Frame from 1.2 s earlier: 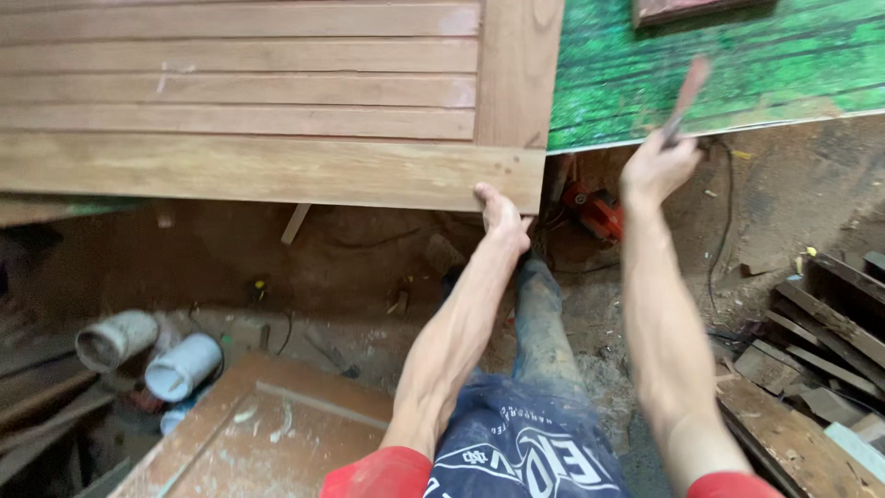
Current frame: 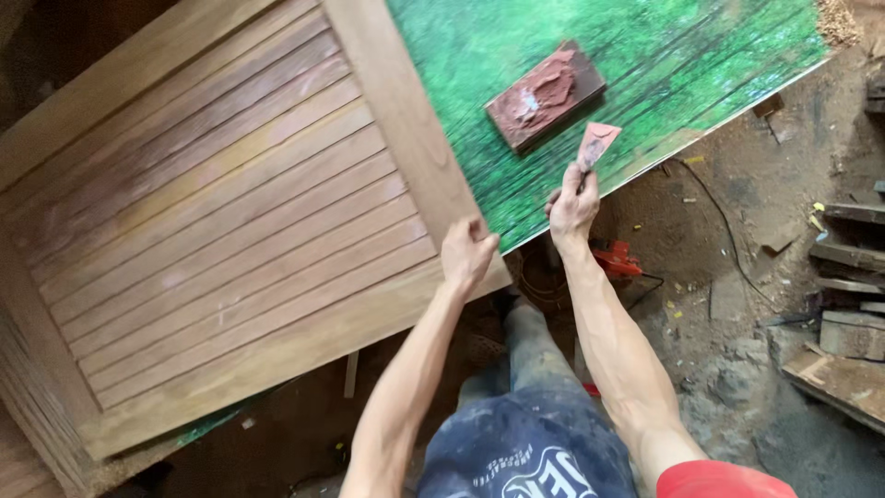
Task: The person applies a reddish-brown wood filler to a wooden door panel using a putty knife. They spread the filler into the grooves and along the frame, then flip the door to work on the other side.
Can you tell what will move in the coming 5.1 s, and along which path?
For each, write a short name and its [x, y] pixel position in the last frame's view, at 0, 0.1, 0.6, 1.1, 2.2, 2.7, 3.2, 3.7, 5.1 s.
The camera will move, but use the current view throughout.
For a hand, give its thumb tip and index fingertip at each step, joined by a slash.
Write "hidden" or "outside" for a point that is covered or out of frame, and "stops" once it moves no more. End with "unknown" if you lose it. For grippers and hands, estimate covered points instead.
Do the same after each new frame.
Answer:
putty knife: [592, 152] [578, 132] [546, 109] [542, 144] [441, 265] [438, 262] [438, 261] [418, 269] [432, 254]
dark wooden block with reddish filler: [545, 98] [545, 98] [521, 80] [521, 110] [328, 231] stops
left hand: [494, 236]/[475, 220] [499, 201]/[472, 170] [499, 156]/[467, 92] [497, 170]/[473, 111] [353, 280]/[304, 276] stops
right hand: [569, 168]/[564, 175] [566, 148]/[558, 154] [552, 133]/[540, 103] [559, 159]/[538, 144] [442, 293]/[436, 270] [441, 282]/[431, 263] [440, 283]/[434, 266] [419, 287]/[413, 271] [437, 280]/[428, 258]

